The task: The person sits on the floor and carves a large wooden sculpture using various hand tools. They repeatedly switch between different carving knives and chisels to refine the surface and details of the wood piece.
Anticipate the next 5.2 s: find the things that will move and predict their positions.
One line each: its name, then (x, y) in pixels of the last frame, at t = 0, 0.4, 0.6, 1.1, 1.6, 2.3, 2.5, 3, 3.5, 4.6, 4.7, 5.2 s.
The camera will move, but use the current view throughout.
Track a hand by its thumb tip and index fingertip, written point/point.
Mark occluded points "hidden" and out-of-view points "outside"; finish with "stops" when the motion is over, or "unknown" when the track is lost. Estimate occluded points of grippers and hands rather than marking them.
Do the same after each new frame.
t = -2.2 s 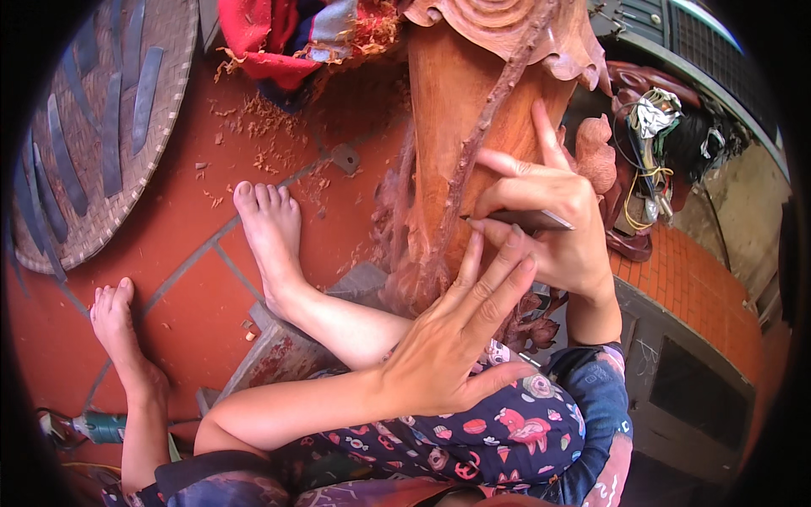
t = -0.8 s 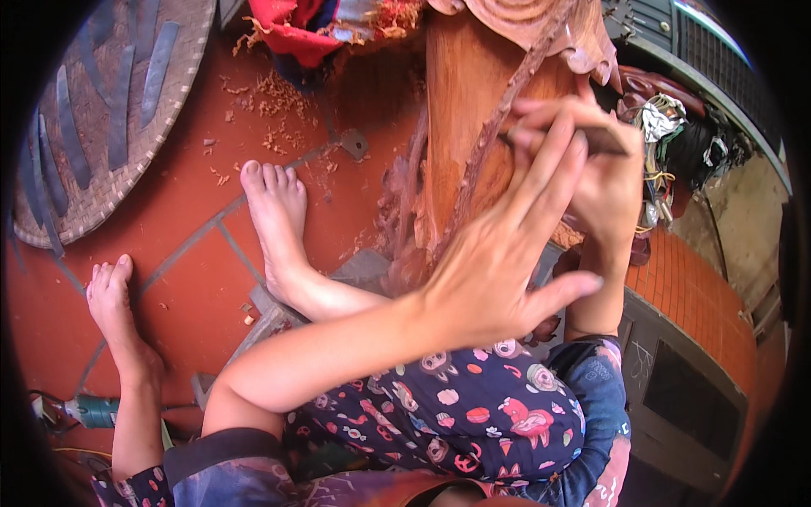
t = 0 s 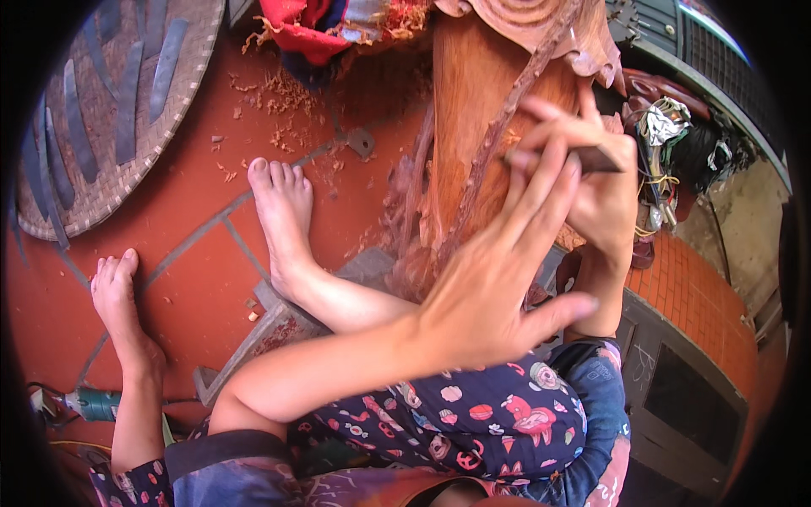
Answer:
pointed steel carving knife: (570, 158) (563, 152) (596, 158) (603, 178) (572, 158) (595, 238) (378, 135) (89, 107) (100, 134) stops
flat dark steel carving blade: (166, 71) (166, 71) (166, 71) (166, 71) (166, 71) (166, 71) (166, 71) (166, 71) (174, 56) (540, 212) (544, 205) (550, 207)
left hand: (587, 305)/(574, 147) (592, 304)/(562, 146) (592, 306)/(592, 157) (529, 378)/(567, 312) (565, 339)/(560, 196) (576, 256)/(604, 210) (468, 212)/(459, 199) (101, 104)/(90, 109) (165, 88)/(147, 81) (540, 353)/(552, 230) (543, 343)/(562, 220) (551, 334)/(562, 202)
right hand: (518, 149)/(524, 144) (519, 154)/(522, 144) (548, 140)/(548, 126) (567, 171)/(569, 154) (533, 156)/(534, 146) (520, 252)/(532, 234) (482, 276)/(478, 242) (598, 499)/outside (611, 449)/(593, 459) (505, 201)/(502, 187) (507, 189)/(506, 180) (502, 188)/(498, 172)

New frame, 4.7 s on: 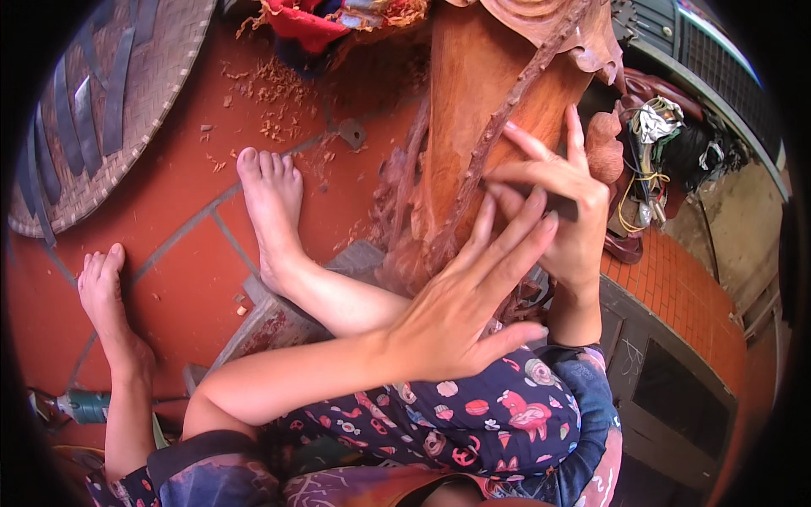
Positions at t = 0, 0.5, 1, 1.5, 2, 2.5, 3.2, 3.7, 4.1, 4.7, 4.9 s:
flat dark steel carving blade: (539, 199) (545, 201) (549, 179) (551, 174) (559, 215) (504, 233) (505, 231) (526, 202) (510, 228) (507, 232) (533, 208)
left hand: (537, 337)/(559, 214) (545, 328)/(560, 196) (537, 315)/(536, 186) (548, 312)/(532, 168) (534, 342)/(580, 237) (514, 351)/(513, 226) (533, 357)/(534, 198) (531, 369)/(521, 204) (537, 369)/(534, 198) (528, 372)/(512, 200) (521, 363)/(516, 204)
right hand: (502, 183)/(502, 173) (497, 181)/(494, 165) (503, 172)/(501, 161) (518, 168)/(507, 159) (537, 205)/(535, 184) (490, 215)/(499, 206) (499, 194)/(516, 200) (499, 193)/(515, 196) (501, 192)/(518, 199) (482, 199)/(501, 198) (490, 186)/(506, 188)

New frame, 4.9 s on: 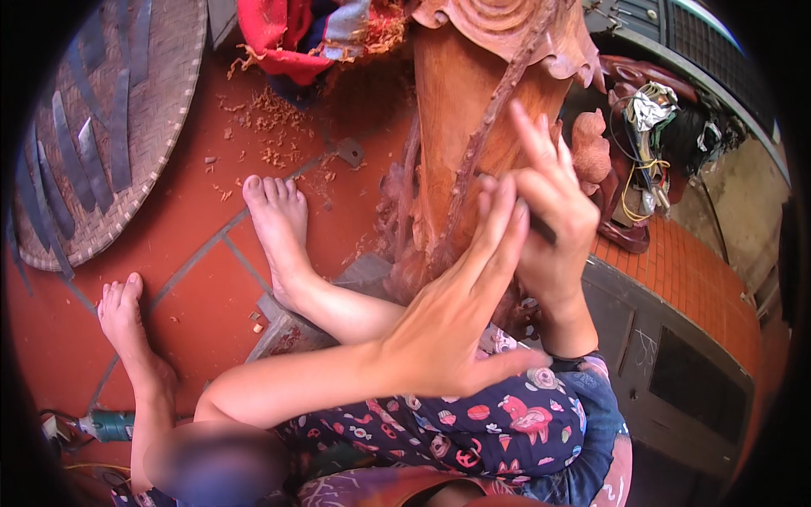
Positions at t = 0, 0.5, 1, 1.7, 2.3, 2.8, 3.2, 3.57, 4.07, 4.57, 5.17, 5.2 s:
flat dark steel carving blade: (526, 213) (524, 209) (504, 232) (530, 204) (537, 199) (537, 219) (528, 217) (521, 228) (528, 216) (512, 234) (514, 245) (517, 241)
left hand: (523, 362)/(504, 212) (533, 368)/(511, 207) (531, 370)/(516, 211) (547, 373)/(516, 198) (553, 366)/(510, 189) (538, 387)/(542, 229) (535, 357)/(529, 213) (533, 361)/(523, 206) unknown
right hand: (481, 196)/(497, 196) (490, 194)/(505, 196) (499, 202)/(508, 201) (510, 196)/(513, 186) (508, 190)/(520, 194) (504, 203)/(516, 198) (494, 206)/(508, 207) (490, 207)/(500, 203) (498, 197)/(505, 197) (495, 200)/(502, 193) (501, 209)/(502, 204) (499, 214)/(500, 210)

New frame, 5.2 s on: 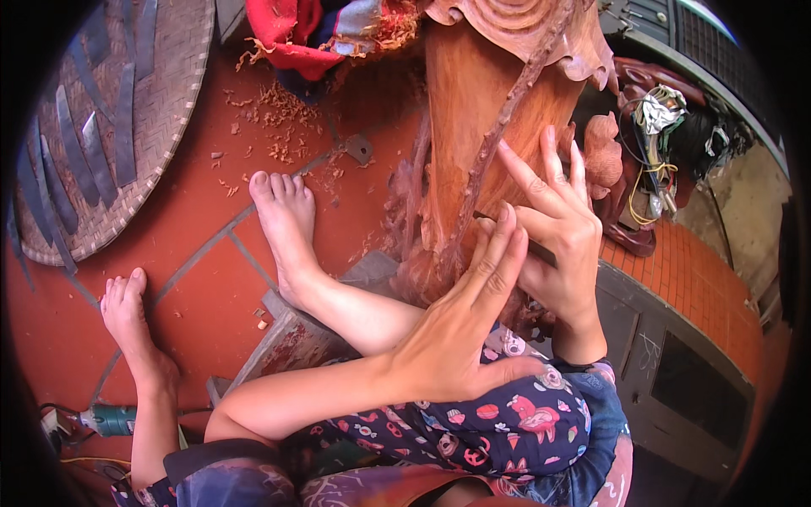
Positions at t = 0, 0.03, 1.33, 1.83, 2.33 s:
flat dark steel carving blade: (523, 241) (526, 237) (627, 287) (168, 33) (186, 51)
left hand: (555, 357)/(543, 195) (554, 358)/(539, 197) (552, 303)/(583, 256) (160, 57)/(145, 61) (103, 154)/(80, 156)
right hand: (511, 204)/(512, 199) (509, 209)/(510, 205) (573, 299)/(580, 269) (515, 304)/(511, 271) (516, 300)/(506, 269)

